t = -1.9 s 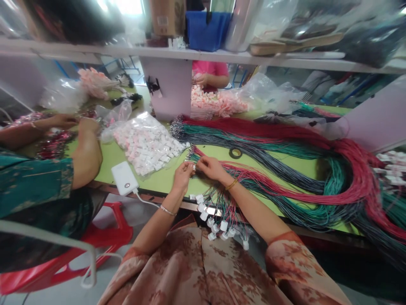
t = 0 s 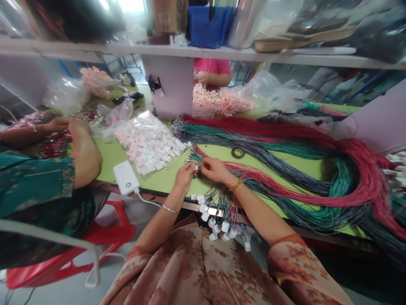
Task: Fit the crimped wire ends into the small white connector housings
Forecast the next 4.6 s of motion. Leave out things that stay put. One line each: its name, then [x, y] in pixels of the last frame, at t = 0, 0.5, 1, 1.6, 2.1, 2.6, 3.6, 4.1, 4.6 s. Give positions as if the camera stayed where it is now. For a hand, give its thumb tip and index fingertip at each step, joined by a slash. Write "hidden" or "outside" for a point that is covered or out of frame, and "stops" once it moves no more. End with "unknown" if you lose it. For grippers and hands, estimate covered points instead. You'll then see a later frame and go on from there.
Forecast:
small white connector housing: [196, 169] [236, 216] hidden hidden hidden hidden hidden hidden hidden
small white connector housing: hidden hidden hidden [190, 164] [193, 166] [195, 170] [196, 170] [195, 167] [198, 169]
left hand: [198, 164]/[197, 164] [240, 225]/[245, 220] [169, 161]/[173, 158] [190, 162]/[188, 161] [193, 163]/[192, 162] [197, 167]/[194, 167] [198, 166]/[196, 166] [196, 164]/[194, 164] [199, 167]/[196, 166]
right hand: [201, 169]/[202, 171] [199, 174]/[199, 173] [200, 170]/[199, 172] [197, 167]/[199, 169] [199, 168]/[202, 171] [197, 171]/[200, 174] [196, 152]/[197, 154] [203, 167]/[205, 170] [201, 170]/[204, 173]

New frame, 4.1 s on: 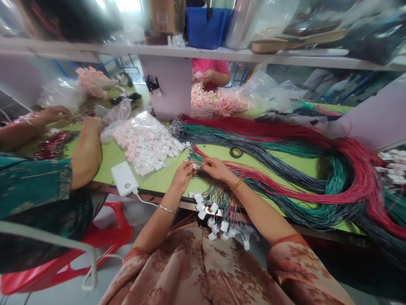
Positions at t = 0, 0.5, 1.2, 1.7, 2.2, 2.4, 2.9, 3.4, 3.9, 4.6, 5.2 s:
small white connector housing: [194, 167] [196, 169] [196, 169] [195, 168] [194, 169] [194, 169] [196, 170] [228, 209] hidden hidden hidden
red crimped wire: hidden hidden [197, 148] [198, 151] [201, 166] [201, 168] [200, 170] hidden hidden hidden hidden
left hand: [195, 164]/[193, 164] [198, 167]/[195, 166] [197, 167]/[195, 166] [195, 167]/[194, 166] [194, 166]/[193, 166] [196, 166]/[194, 166] [198, 167]/[195, 167] [230, 211]/[231, 207] [174, 157]/[173, 158] [194, 162]/[191, 160] [197, 167]/[195, 166]
right hand: [202, 167]/[204, 170] [200, 170]/[203, 173] [200, 148]/[201, 150] [198, 154]/[200, 157] [202, 167]/[203, 171] [200, 168]/[202, 173] [198, 170]/[204, 174] [196, 178]/[197, 179] [197, 176]/[197, 177] [200, 167]/[202, 170] [199, 169]/[202, 173]

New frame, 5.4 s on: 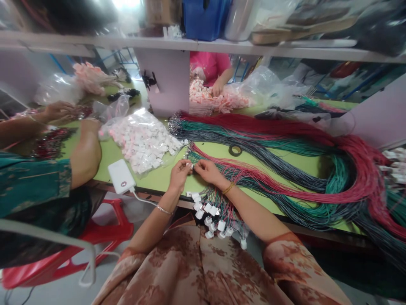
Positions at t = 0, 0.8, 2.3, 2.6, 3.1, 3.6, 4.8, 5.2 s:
red crimped wire: hidden hidden hidden hidden [202, 153] [192, 147] [198, 165] [196, 166]
right hand: [194, 168]/[197, 171] [198, 162]/[198, 162] [196, 165]/[200, 170] [196, 168]/[199, 171] [204, 152]/[205, 154] [195, 146]/[196, 147] [196, 167]/[201, 170] [195, 166]/[199, 169]

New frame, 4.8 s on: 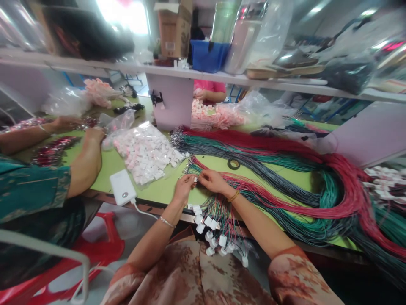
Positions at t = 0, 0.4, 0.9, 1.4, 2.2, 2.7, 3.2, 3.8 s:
pink mug with numbers: [241, 49] [241, 49] [241, 49] [241, 49] [241, 49] [243, 71] [245, 104] [212, 187]
shiny round mug lid: [251, 12] [251, 12] [251, 12] [251, 12] [251, 12] [256, 35] [263, 72] [215, 170]
left hand: [197, 176]/[196, 177] [195, 176]/[195, 175] [194, 176]/[195, 174] [195, 176]/[196, 175] [207, 187]/[201, 194] [206, 187]/[202, 193] [198, 172]/[196, 165] [221, 187]/[214, 152]

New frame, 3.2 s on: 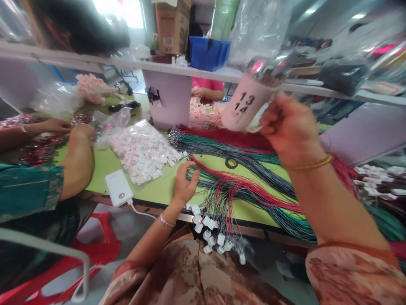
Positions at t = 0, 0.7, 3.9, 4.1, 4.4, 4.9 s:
pink mug with numbers: [246, 103] [211, 187] hidden hidden hidden [227, 225]
shiny round mug lid: [265, 71] [216, 170] [193, 192] [193, 192] [193, 198] hidden
left hand: [196, 172]/[195, 165] [221, 187]/[214, 152] [171, 217]/[198, 174] [171, 216]/[196, 172] [173, 224]/[195, 171] unknown
right hand: [275, 94]/[277, 109] [226, 187]/[230, 198] unknown

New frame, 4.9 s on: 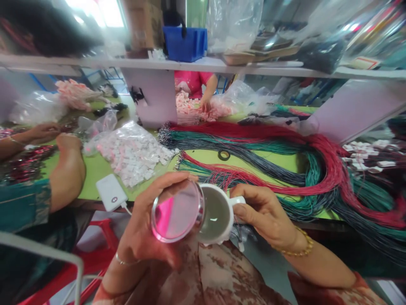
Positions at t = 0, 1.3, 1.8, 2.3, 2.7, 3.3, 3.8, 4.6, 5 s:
pink mug with numbers: [214, 216] [226, 27] [218, 33] [211, 39] [210, 49] stops
small white connector housing: hidden hidden hidden hidden hidden [159, 164] [162, 163] [174, 170] [179, 174]
right hand: [233, 207]/[235, 215] outside/[248, 8] unknown

